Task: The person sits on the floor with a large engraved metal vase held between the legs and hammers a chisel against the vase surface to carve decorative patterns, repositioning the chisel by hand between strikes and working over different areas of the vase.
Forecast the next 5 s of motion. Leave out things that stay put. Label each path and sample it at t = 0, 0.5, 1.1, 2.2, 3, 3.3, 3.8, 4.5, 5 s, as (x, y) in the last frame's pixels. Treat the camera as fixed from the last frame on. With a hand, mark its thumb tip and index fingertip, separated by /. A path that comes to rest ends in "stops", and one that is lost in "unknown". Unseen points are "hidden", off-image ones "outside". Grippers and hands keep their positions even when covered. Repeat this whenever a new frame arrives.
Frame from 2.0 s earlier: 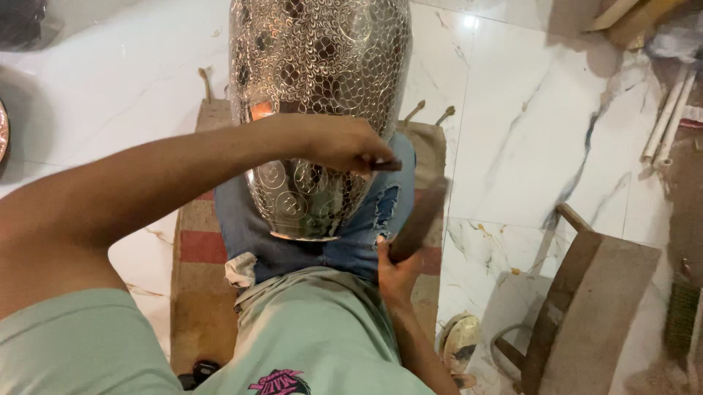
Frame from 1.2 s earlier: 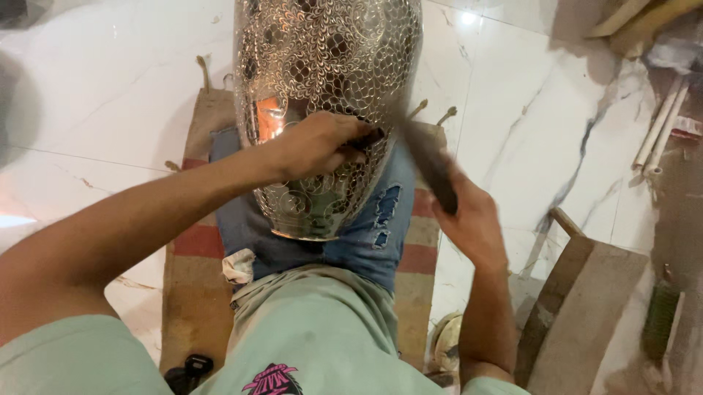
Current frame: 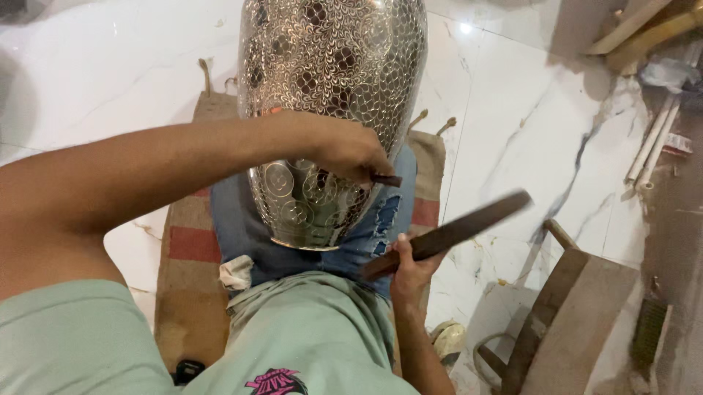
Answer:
dark wooden mallet stick: (447, 235) (422, 156) (419, 136) (408, 87) (436, 117) (413, 137) (417, 65) (423, 165) (466, 143)
small metal chisel: (379, 178) (367, 147) (313, 130) (333, 129) (298, 166) (302, 179) (320, 140) (374, 135) (369, 130)
left hand: (365, 188)/(380, 184) (361, 164)/(380, 147) (331, 139)/(324, 123) (347, 147)/(338, 126) (321, 155)/(306, 156) (314, 159)/(304, 154) (337, 145)/(329, 131) (369, 158)/(390, 131) (370, 148)/(388, 123)
right hand: (406, 236)/(440, 225) (435, 195)/(458, 144) (447, 161)/(420, 103) (438, 131)/(425, 66) (443, 128)/(360, 90) (414, 177)/(308, 127) (410, 116)/(427, 2) (423, 204)/(455, 156) (441, 182)/(465, 138)

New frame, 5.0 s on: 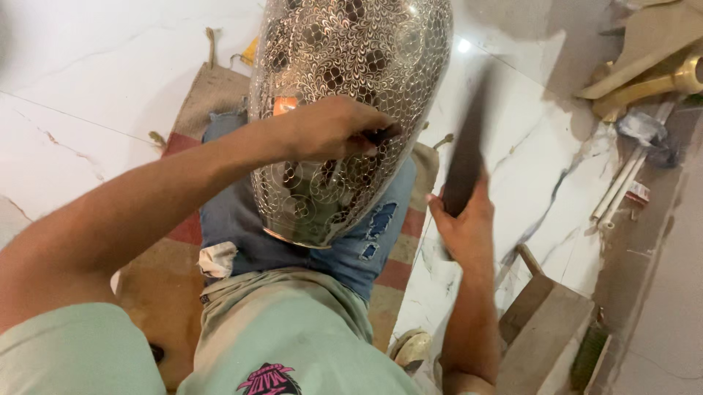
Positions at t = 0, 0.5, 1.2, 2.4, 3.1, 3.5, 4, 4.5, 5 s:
dark wooden mallet stick: (466, 162) (451, 75) (410, 150) (439, 130) (429, 132) (429, 131) (390, 112) (395, 93) (385, 135)
small metal chisel: (377, 134) (328, 123) (308, 164) (347, 130) (291, 100) (294, 156) (318, 134) (327, 134) (308, 133)
left hand: (374, 152)/(396, 130) (344, 136)/(336, 109) (328, 148)/(308, 135) (355, 144)/(353, 126) (321, 110)/(306, 99) (317, 152)/(306, 151) (332, 139)/(325, 118) (341, 145)/(335, 130) (332, 135)/(323, 121)
right hand: (435, 196)/(466, 158) (435, 124)/(457, 29) (413, 157)/(328, 117) (434, 149)/(432, 84) (439, 183)/(447, 127) (432, 141)/(379, 91) (434, 133)/(363, 84) (438, 142)/(382, 80) (427, 173)/(413, 108)

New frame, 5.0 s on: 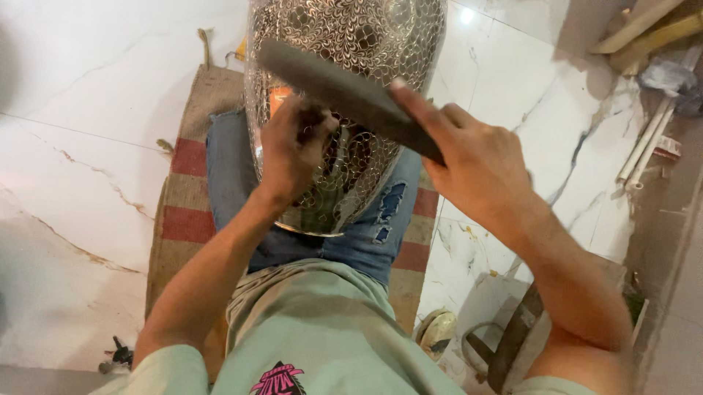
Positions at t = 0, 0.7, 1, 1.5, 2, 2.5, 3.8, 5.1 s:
dark wooden mallet stick: (387, 115) (447, 172) (467, 117) (347, 82) (385, 105) (415, 174) (479, 106) (452, 125)
small metal chisel: (309, 123) (389, 150) (366, 120) (313, 133) (221, 104) (391, 126) (310, 120) (371, 87)
left hand: (334, 122)/(322, 108) (374, 161)/(390, 152) (367, 137)/(382, 106) (331, 134)/(320, 116) (234, 100)/(217, 92) (382, 145)/(410, 123) (330, 121)/(318, 105) (379, 113)/(385, 88)
right hand: (435, 149)/(413, 82) (418, 200)/(465, 170) (449, 160)/(494, 97) (419, 115)/(338, 71) (429, 146)/(404, 81) (397, 211)/(437, 172) (466, 108)/(393, 52) (435, 175)/(467, 120)

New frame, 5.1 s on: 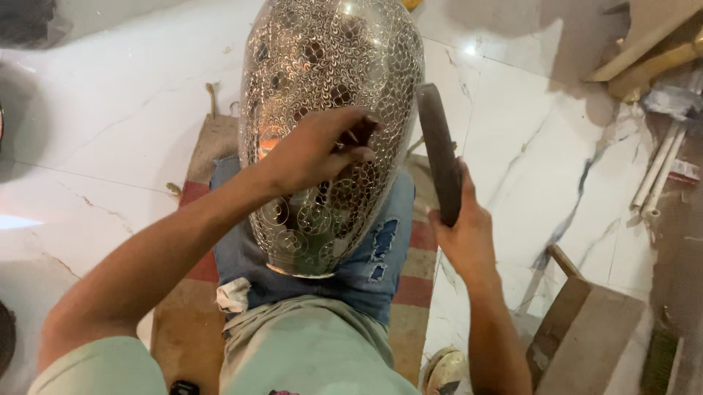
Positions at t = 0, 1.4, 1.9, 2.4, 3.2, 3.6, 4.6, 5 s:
dark wooden mallet stick: (442, 162) (358, 111) (334, 108) (425, 124) (458, 167) (406, 209) (399, 94) (449, 137)
small metal chisel: (357, 132) (313, 156) (292, 169) (331, 146) (360, 158) (381, 171) (319, 149) (300, 164)
left hand: (366, 155)/(371, 131) (330, 163)/(317, 141) (318, 163)/(295, 154) (337, 158)/(342, 145) (360, 173)/(375, 158) (363, 186)/(387, 174) (335, 159)/(332, 136) (326, 160)/(308, 148)
right hand: (428, 210)/(455, 158) (420, 142)/(354, 99) (401, 132)/(331, 90) (445, 150)/(404, 90) (419, 204)/(456, 159) (392, 237)/(431, 206) (438, 154)/(411, 85) (434, 139)/(374, 81)

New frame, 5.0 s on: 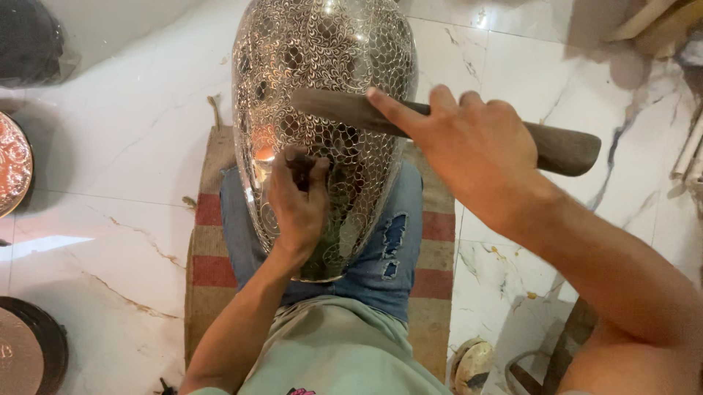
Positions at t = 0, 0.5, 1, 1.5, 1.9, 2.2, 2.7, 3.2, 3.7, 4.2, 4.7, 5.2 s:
dark wooden mallet stick: (445, 126) (406, 113) (440, 144) (428, 200) (418, 209) (480, 166) (414, 127) (385, 112) (479, 169) (415, 163) (368, 105) (223, 123)
small metal chisel: (301, 168) (320, 148) (363, 156) (386, 162) (383, 180) (374, 153) (305, 171) (328, 149) (377, 162) (315, 145) (316, 148) (301, 182)
left hand: (326, 161)/(307, 152) (335, 155)/(332, 143) (366, 172)/(381, 151) (378, 181)/(391, 166) (374, 189)/(390, 186) (370, 170)/(382, 152) (326, 164)/(308, 152) (340, 160)/(334, 138) (374, 173)/(388, 164) (331, 157)/(327, 125) (332, 155)/(320, 129) (319, 175)/(305, 170)
right hand: (431, 130)/(360, 78) (439, 137)/(379, 92) (430, 197)/(444, 144) (400, 236)/(425, 209) (406, 230)/(439, 211) (431, 197)/(468, 163) (442, 149)/(398, 93) (417, 143)/(397, 71) (437, 200)/(487, 162) (430, 200)/(445, 146) (426, 146)/(365, 71) (315, 144)/(228, 81)

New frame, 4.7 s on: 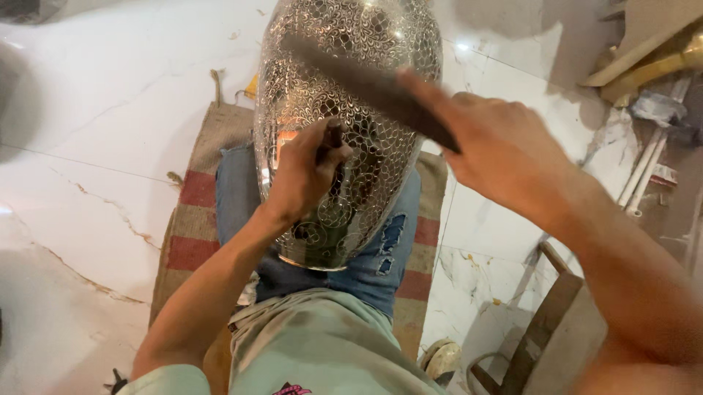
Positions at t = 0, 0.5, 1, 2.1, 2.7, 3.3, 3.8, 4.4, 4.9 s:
dark wooden mallet stick: (401, 104) (282, 96) (431, 180) (477, 152) (447, 181) (456, 104) (433, 140) (372, 128) (435, 133)
small metal chisel: (331, 139) (309, 171) (308, 197) (355, 139) (376, 135) (361, 144) (311, 163) (325, 157) (344, 132)
left hand: (345, 149)/(338, 121) (328, 166)/(316, 160) (318, 176)/(310, 166) (364, 152)/(368, 131) (386, 149)/(396, 130) (368, 160)/(374, 137) (334, 158)/(320, 148) (341, 158)/(335, 142) (361, 147)/(348, 117)
right hand: (446, 152)/(407, 72) (359, 133)/(308, 55) (401, 178)/(315, 145) (493, 172)/(457, 114) (427, 222)/(473, 181) (446, 170)/(481, 94) (426, 143)/(336, 101) (425, 161)/(366, 96) (429, 182)/(465, 120)

